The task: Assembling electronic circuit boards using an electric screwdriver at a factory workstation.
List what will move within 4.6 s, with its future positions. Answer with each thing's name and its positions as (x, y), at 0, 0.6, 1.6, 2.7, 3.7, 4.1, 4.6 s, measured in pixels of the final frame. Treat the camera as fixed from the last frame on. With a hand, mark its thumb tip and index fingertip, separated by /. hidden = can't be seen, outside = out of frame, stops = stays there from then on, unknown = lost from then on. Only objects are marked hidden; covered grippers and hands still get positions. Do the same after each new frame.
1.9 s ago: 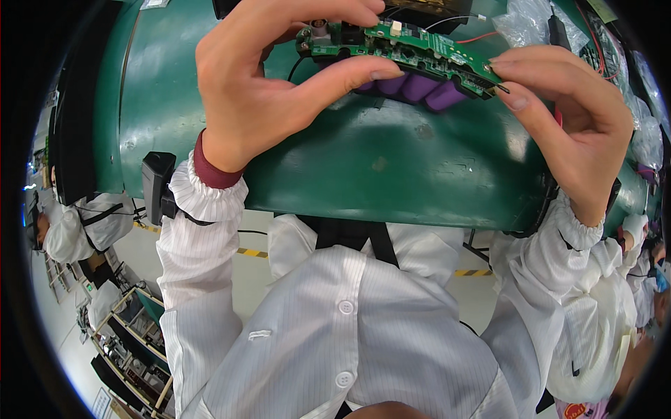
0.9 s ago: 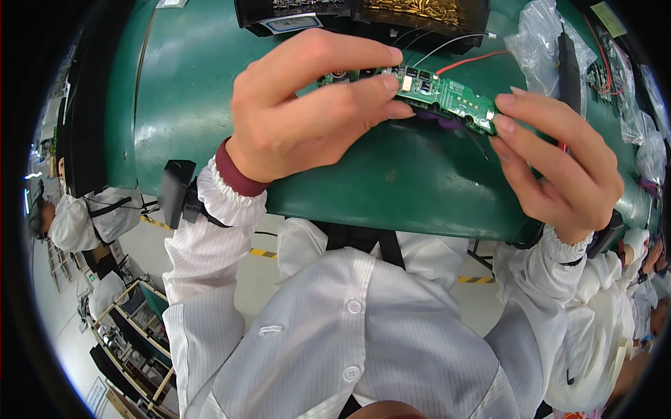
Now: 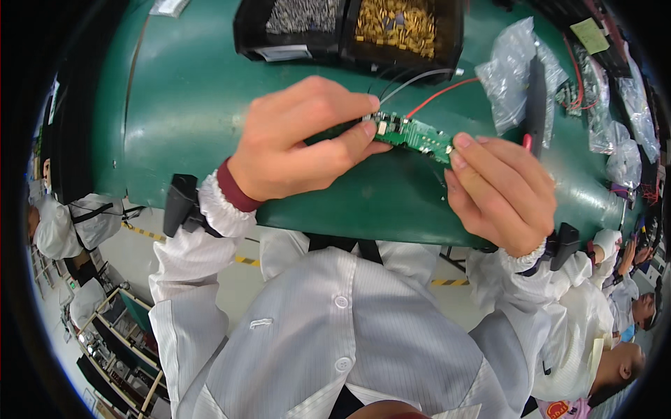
black and red electric screwdriver: (536, 103) (536, 103) (649, 310) hidden hidden hidden hidden
small silver screw: hidden hidden hidden (376, 23) (387, 27) (392, 29) (402, 75)
left hand: (369, 143)/(375, 130) (371, 140)/(396, 120) (316, 11)/(314, 11) (353, 27)/(368, 19) unknown
right hand: (460, 163)/(461, 162) (504, 169)/(485, 140) unknown

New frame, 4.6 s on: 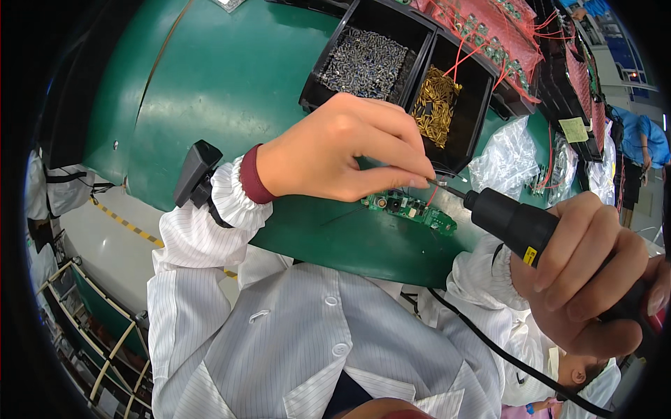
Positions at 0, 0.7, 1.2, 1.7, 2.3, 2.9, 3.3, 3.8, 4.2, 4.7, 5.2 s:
green circuit board with purple battery pack: (408, 209) (424, 221) (425, 224) (422, 222) (395, 208) stops
black and red electric screwdriver: (561, 249) (562, 282) (547, 276) (542, 285) (582, 281) (627, 275) (620, 365) (589, 316) (568, 309) (562, 311) (563, 305)
small silver screw: (431, 181) (464, 227) (454, 226) (455, 226) hidden hidden hidden hidden hidden hidden hidden
small silver screw: hidden hidden hidden hidden hidden hidden hidden hidden (462, 196) (461, 194) (459, 181)
left hand: (411, 181)/(428, 172) (402, 229)/(422, 208) (400, 225)/(420, 209) (402, 223)/(418, 209) (369, 92)/(377, 85) (348, 54)/(354, 44) (369, 116)/(375, 112) (438, 210)/(446, 201) (454, 191)/(460, 186) (455, 194)/(461, 188) (451, 179)/(457, 179)
right hand: (598, 376)/(634, 328) (595, 357)/(622, 310) (572, 362)/(604, 315) (548, 389)/(583, 343) (594, 365)/(627, 330) (598, 247)/(613, 212) (565, 388)/(581, 368) (562, 402)/(581, 389) (566, 398)/(583, 376) (559, 402)/(576, 382) (557, 405)/(578, 387)

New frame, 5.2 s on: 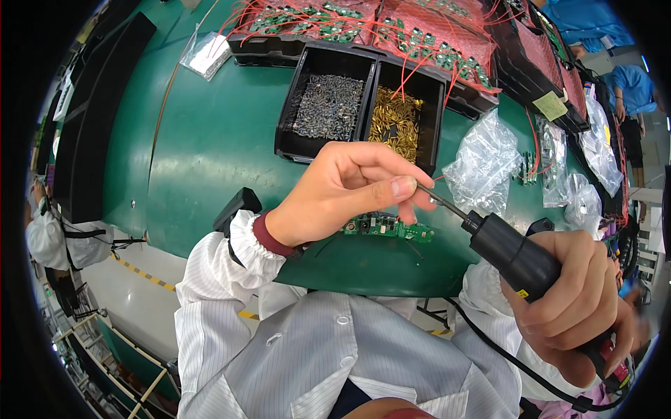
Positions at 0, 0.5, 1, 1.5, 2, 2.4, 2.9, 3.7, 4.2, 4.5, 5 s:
green circuit board with purple battery pack: (386, 226) (386, 226) (412, 234) (407, 230) (410, 232) (384, 224) stops
black and red electric screwdriver: (542, 281) (550, 261) (538, 275) (526, 276) (518, 291) (529, 278) (577, 278) (587, 307) (591, 312) (593, 316) (599, 313)
small silver screw: (419, 185) (432, 220) (431, 240) (423, 237) (421, 240) hidden hidden hidden hidden hidden hidden
left hand: (407, 186)/(420, 185) (408, 228)/(440, 196) (395, 240)/(420, 225) (394, 241)/(417, 225) (397, 244)/(421, 228) (330, 113)/(335, 97) (342, 127)/(341, 125) (376, 208)/(379, 193) (379, 199)/(383, 187) (381, 201)/(378, 187) (382, 191)/(384, 183)
right hand: (569, 394)/(591, 370) (618, 343)/(630, 298) (580, 362)/(622, 288) (548, 382)/(593, 320) (521, 399)/(554, 343) (579, 382)/(614, 327) (597, 353)/(635, 299) (571, 369)/(617, 316) (574, 372)/(611, 324) (564, 381)/(597, 332) (561, 380)/(608, 315)

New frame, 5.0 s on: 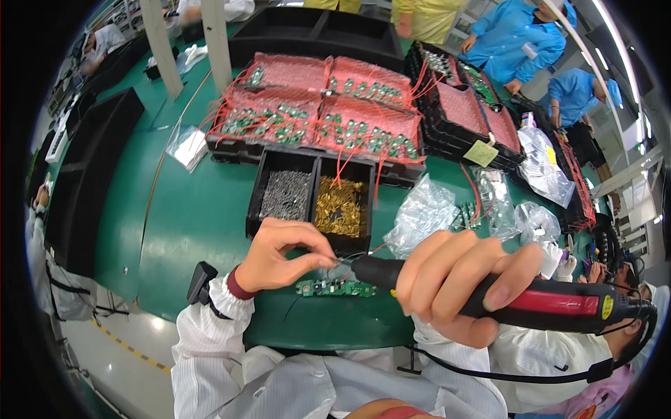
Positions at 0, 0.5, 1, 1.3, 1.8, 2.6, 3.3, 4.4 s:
green circuit board with purple battery pack: (335, 288) (335, 288) (335, 288) (342, 287) (347, 287) (350, 288) (342, 288) (343, 289)
black and red electric screwdriver: (488, 296) (427, 270) (382, 293) (371, 294) (355, 298) (347, 301) (363, 297) (429, 302)
left hand: (327, 262)/(327, 255) (334, 252)/(331, 244) (332, 304)/(340, 277) (338, 297)/(337, 280) (335, 294)/(331, 279) (339, 294)/(339, 280) (332, 295)/(333, 281) (329, 295)/(337, 281)
right hand: (480, 358)/(497, 294) (502, 329)/(509, 264) (413, 365)/(422, 294) (399, 367)/(400, 296) (370, 380)/(368, 307) (356, 371)/(360, 316) (374, 365)/(394, 321) (454, 356)/(467, 320)

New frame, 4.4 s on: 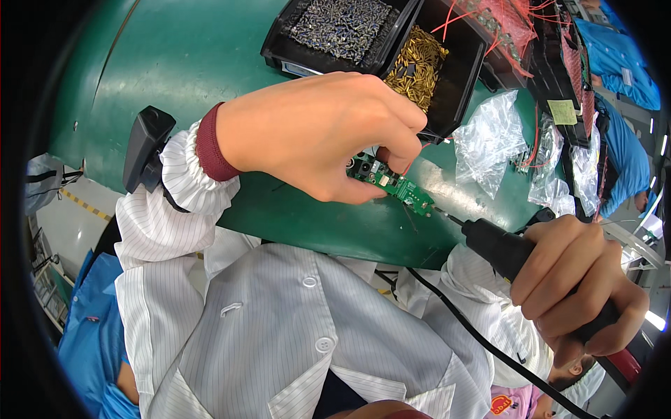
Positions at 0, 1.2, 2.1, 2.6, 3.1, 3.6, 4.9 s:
green circuit board with purple battery pack: (390, 182) (386, 181) (389, 181) (405, 175) (422, 182) (423, 185) (426, 189)
black and red electric screwdriver: (545, 283) (534, 290) (526, 293) (548, 289) (536, 215) (518, 211) (513, 247)
left hand: (363, 182)/(387, 168) (364, 180)/(382, 164) (367, 178)/(382, 164) (392, 186)/(418, 166) (405, 180)/(418, 155) (404, 185)/(408, 161) (404, 189)/(410, 165)
right hand: (551, 371)/(591, 344) (538, 397)/(579, 372) (518, 402)/(562, 378) (549, 387)/(587, 367) (616, 336)/(625, 292) (587, 363)/(645, 280) (534, 413)/(592, 378)

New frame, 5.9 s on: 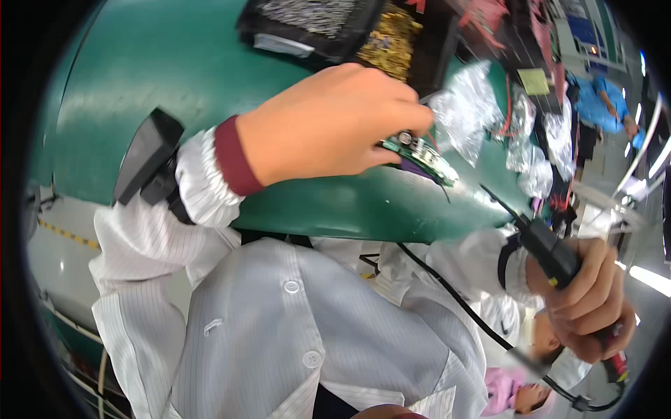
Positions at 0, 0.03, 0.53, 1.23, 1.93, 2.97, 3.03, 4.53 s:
green circuit board with purple battery pack: (417, 157) (423, 158) (503, 184) (525, 215) stops
black and red electric screwdriver: (566, 278) (560, 288) (494, 346) (471, 329) (429, 239) (416, 200) (417, 200) (388, 170)
left hand: (395, 153)/(411, 134) (395, 153)/(413, 133) (493, 186)/(498, 172) (466, 239)/(468, 232) (466, 202)/(451, 212) (459, 174)/(426, 183) (459, 174)/(427, 184) (432, 123)/(405, 155)
right hand: (581, 367)/(595, 352) (576, 372)/(585, 358) (485, 359)/(492, 354) (452, 332)/(460, 314) (430, 251)/(447, 237) (473, 193)/(484, 187) (472, 194)/(483, 188) (457, 197)/(476, 196)

